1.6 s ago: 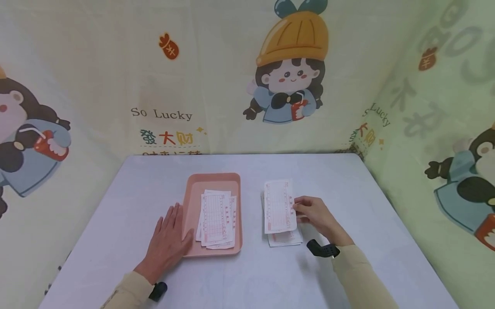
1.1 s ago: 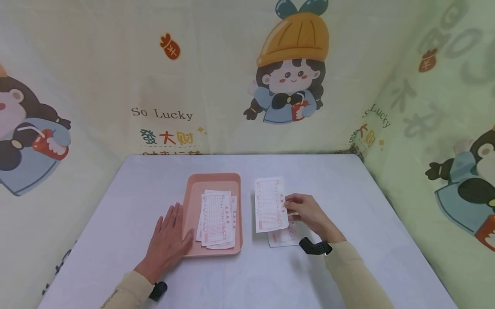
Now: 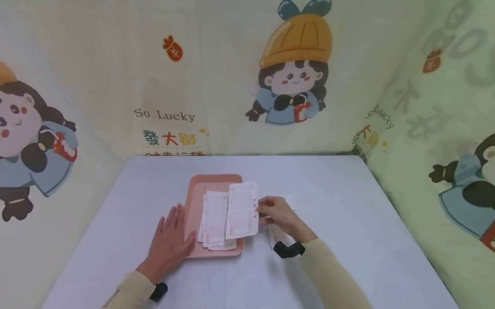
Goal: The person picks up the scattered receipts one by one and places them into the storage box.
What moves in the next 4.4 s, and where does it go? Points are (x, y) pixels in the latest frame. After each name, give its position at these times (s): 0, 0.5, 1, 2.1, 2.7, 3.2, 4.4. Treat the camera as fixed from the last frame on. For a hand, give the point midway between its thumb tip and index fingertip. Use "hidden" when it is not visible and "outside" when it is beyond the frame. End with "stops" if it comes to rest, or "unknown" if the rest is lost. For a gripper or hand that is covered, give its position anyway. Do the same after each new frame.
white receipt with red print: (242, 210) (235, 213) (235, 216) (232, 218) (230, 219) (227, 220) (227, 220)
right hand: (255, 209) (247, 211) (246, 210) (251, 214) (246, 216) (247, 216) (288, 209)

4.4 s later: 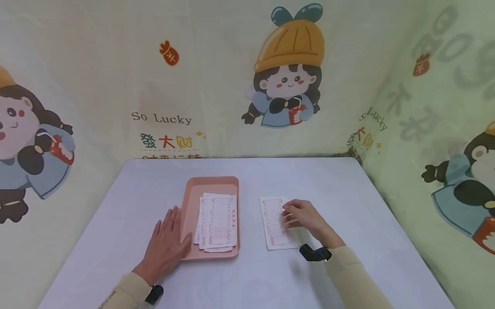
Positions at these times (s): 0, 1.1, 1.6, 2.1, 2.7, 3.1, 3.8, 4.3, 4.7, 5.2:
white receipt with red print: (278, 222) (278, 222) (277, 224) (277, 223) (281, 222) (285, 222) (284, 220) (280, 214) (273, 206) (260, 204)
right hand: (284, 210) (296, 217) (294, 220) (293, 223) (294, 225) (296, 221) (296, 218) (292, 211) (286, 207) (274, 205)

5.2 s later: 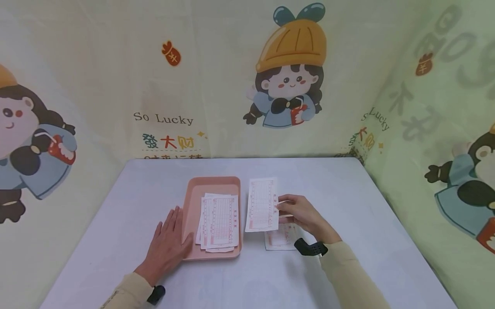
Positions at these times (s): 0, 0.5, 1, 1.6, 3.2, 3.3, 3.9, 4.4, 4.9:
white receipt with red print: (262, 204) (251, 205) (239, 210) (223, 221) stops
right hand: (275, 205) (263, 205) (250, 209) (237, 216) (269, 214) (271, 214) (281, 214) (289, 214) (297, 216)

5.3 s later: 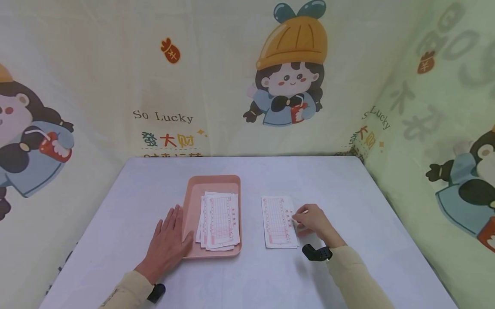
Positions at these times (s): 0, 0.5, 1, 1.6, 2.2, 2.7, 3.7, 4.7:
white receipt with red print: (280, 221) (277, 222) (276, 222) (277, 222) (279, 221) (287, 220) (283, 212) (272, 206)
right hand: (297, 219) (291, 223) (292, 222) (291, 217) (292, 219) (296, 218) (295, 214) (284, 209)

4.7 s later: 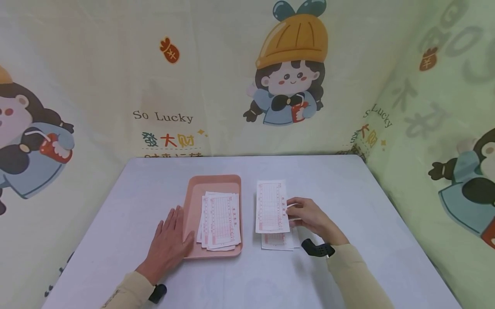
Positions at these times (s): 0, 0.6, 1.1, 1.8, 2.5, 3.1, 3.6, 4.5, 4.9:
white receipt with red print: (272, 206) (260, 206) (243, 209) (231, 215) (223, 223) stops
right hand: (285, 209) (272, 208) (255, 210) (242, 213) (237, 219) (248, 217) (263, 213) (285, 214) (293, 215)

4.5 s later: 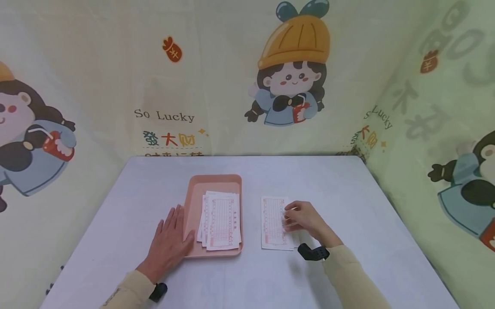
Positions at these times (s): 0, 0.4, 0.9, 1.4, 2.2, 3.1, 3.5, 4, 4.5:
white receipt with red print: (277, 222) (277, 222) (277, 222) (276, 220) (275, 219) (286, 218) (293, 218) (293, 220) (286, 217)
right hand: (285, 214) (294, 215) (298, 217) (295, 220) (290, 218) (294, 217) (297, 216) (300, 215) (296, 212)

